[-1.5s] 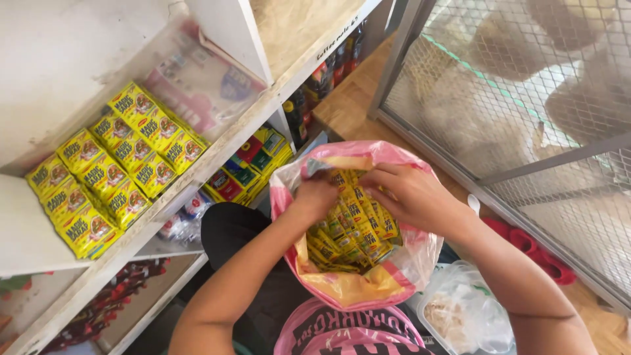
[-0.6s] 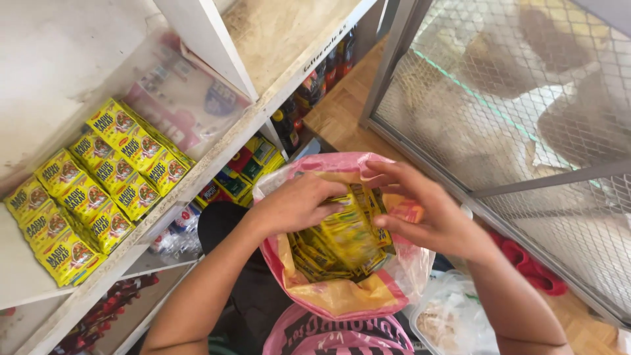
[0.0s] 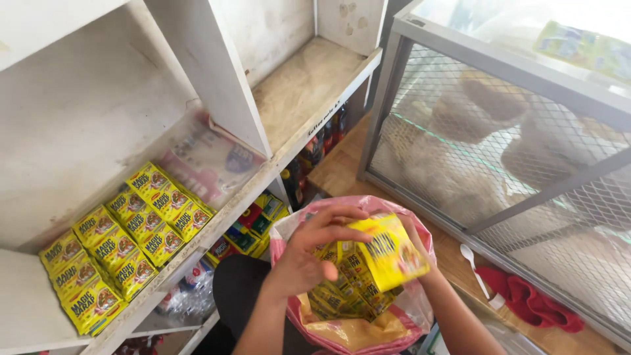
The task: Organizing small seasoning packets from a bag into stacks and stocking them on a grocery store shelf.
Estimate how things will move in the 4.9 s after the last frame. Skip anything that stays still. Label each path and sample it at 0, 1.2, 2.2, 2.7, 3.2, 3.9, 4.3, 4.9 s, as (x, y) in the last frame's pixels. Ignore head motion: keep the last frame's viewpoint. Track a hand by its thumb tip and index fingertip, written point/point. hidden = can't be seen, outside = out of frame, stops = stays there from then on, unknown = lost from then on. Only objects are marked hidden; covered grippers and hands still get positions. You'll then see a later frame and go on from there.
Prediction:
bunch of yellow Magic Sarap sachet strips: (389, 251) (326, 221) (361, 255) (354, 245) (348, 232) (322, 214) (319, 211) (318, 201)
left hand: (333, 270)/(365, 230) (316, 223)/(328, 207) (360, 258)/(363, 231) (358, 236)/(355, 223) (356, 242)/(349, 221) (325, 196)/(320, 189) (315, 184)/(313, 184) (312, 179)/(311, 184)
right hand: (368, 240)/(367, 230) (401, 229)/(391, 244) (378, 232)/(376, 230) (368, 234)/(370, 227) (376, 226)/(375, 217) (348, 242)/(345, 231) (349, 244)/(351, 239) (357, 235)/(360, 236)

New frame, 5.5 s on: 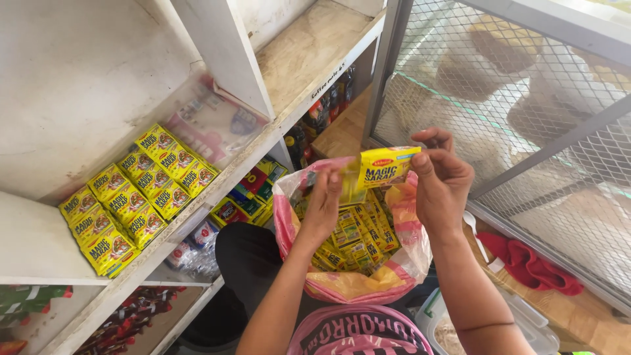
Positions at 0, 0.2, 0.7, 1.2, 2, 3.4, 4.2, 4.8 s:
bunch of yellow Magic Sarap sachet strips: (375, 174) (373, 179) (371, 197) (346, 196) (370, 184) (358, 194) (326, 196) (301, 202)
left hand: (333, 171)/(340, 164) (331, 173)/(344, 182) (334, 183)/(357, 197) (340, 186)/(346, 176) (362, 220)/(366, 223) (363, 183)/(360, 179) (309, 177)/(319, 174) (274, 186)/(286, 184)
right hand: (414, 154)/(407, 157) (407, 155)/(403, 158) (393, 184)/(393, 191) (383, 201)/(364, 209) (393, 162)/(386, 149) (365, 190)/(384, 173) (366, 188)/(362, 176) (344, 213)/(346, 198)

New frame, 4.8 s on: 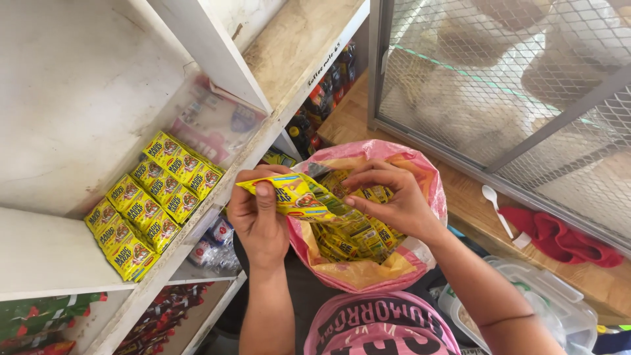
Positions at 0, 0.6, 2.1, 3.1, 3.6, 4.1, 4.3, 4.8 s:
bunch of yellow Magic Sarap sachet strips: (296, 197) (290, 208) (277, 184) (288, 266) (324, 239) (338, 220) (335, 214) (331, 198)
left hand: (261, 184)/(276, 180) (235, 196)/(258, 191) (206, 154)/(220, 156) (262, 258)/(282, 246) (307, 211)/(324, 211) (327, 185)/(333, 186) (320, 177)/(327, 182) (307, 184)/(317, 189)
right hand: (345, 204)/(346, 188) (343, 224)/(340, 205) (368, 236)/(368, 226) (377, 180)/(370, 170) (377, 169)/(370, 154) (363, 175)/(356, 161) (359, 188)/(354, 161) (360, 169)/(355, 160)

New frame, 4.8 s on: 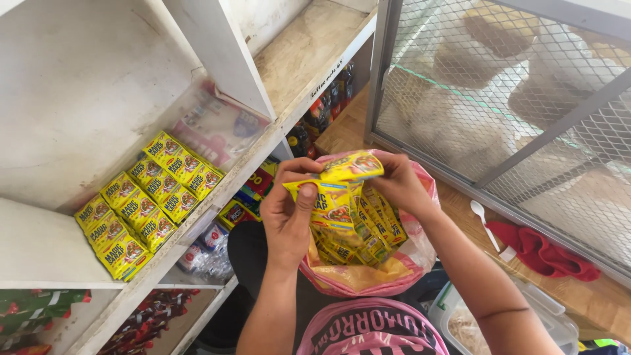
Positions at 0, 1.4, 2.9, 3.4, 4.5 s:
bunch of yellow Magic Sarap sachet strips: (332, 202) (337, 198) (309, 191) (290, 191) (338, 200)
left hand: (314, 184)/(323, 191) (324, 182)/(331, 183) (283, 167)/(296, 164) (255, 174)/(262, 168) (327, 193)/(331, 193)
right hand: (359, 178)/(354, 169) (377, 134)/(368, 133) (341, 186)/(336, 182) (352, 179)/(357, 216) (368, 151)/(352, 145)

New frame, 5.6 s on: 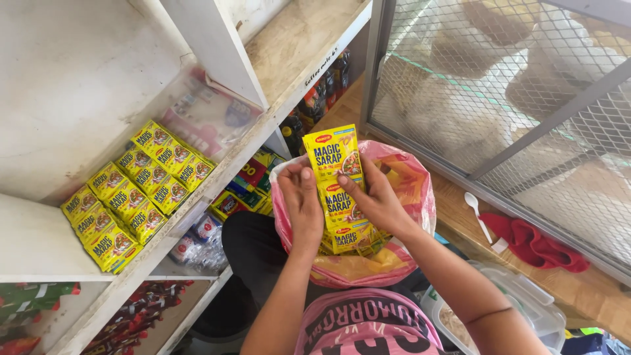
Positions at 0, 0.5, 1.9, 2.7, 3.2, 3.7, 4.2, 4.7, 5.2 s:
bunch of yellow Magic Sarap sachet strips: (338, 187) (321, 183) (318, 186) (317, 192) (331, 185) (358, 166) (315, 172) (250, 172) (235, 201)
left hand: (305, 171)/(304, 167) (301, 157)/(313, 159) (291, 164)/(300, 161) (297, 169)/(297, 171) (312, 163)/(318, 160) (326, 169)/(314, 135) (304, 172)/(288, 141) (222, 188)/(211, 161) (192, 232)/(224, 169)
right hand: (341, 182)/(337, 161) (318, 218)/(338, 181) (342, 175)/(338, 160) (343, 179)/(340, 164) (360, 196)/(349, 153) (363, 168)/(366, 136) (371, 185)/(356, 131) (367, 216)/(360, 198) (371, 194)/(361, 183)

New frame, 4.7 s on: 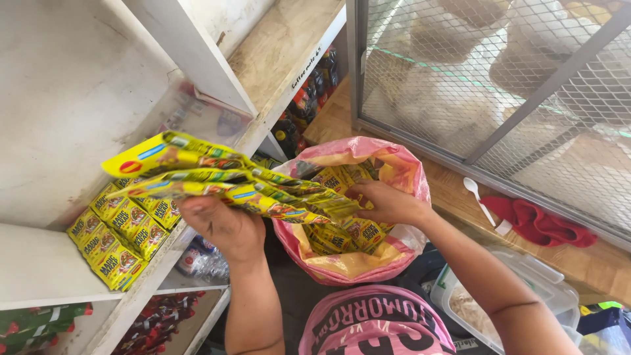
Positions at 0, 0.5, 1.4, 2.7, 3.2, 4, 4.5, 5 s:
bunch of yellow Magic Sarap sachet strips: (232, 182) (210, 213) (265, 221) (325, 189) (328, 190) (290, 129) (187, 119) (199, 136)
left hand: (204, 201)/(193, 176) (167, 248)/(198, 183) (243, 239)/(238, 194) (319, 205)/(277, 178) (320, 217)/(298, 181) (325, 219)/(296, 181) (227, 155)/(234, 155) (218, 153)/(224, 150)
right hand: (358, 215)/(351, 198) (361, 192)/(350, 182) (353, 173)/(353, 142) (340, 189)/(337, 156) (349, 196)/(354, 160) (291, 86)/(277, 88) (152, 89)/(160, 94) (175, 123)/(197, 125)

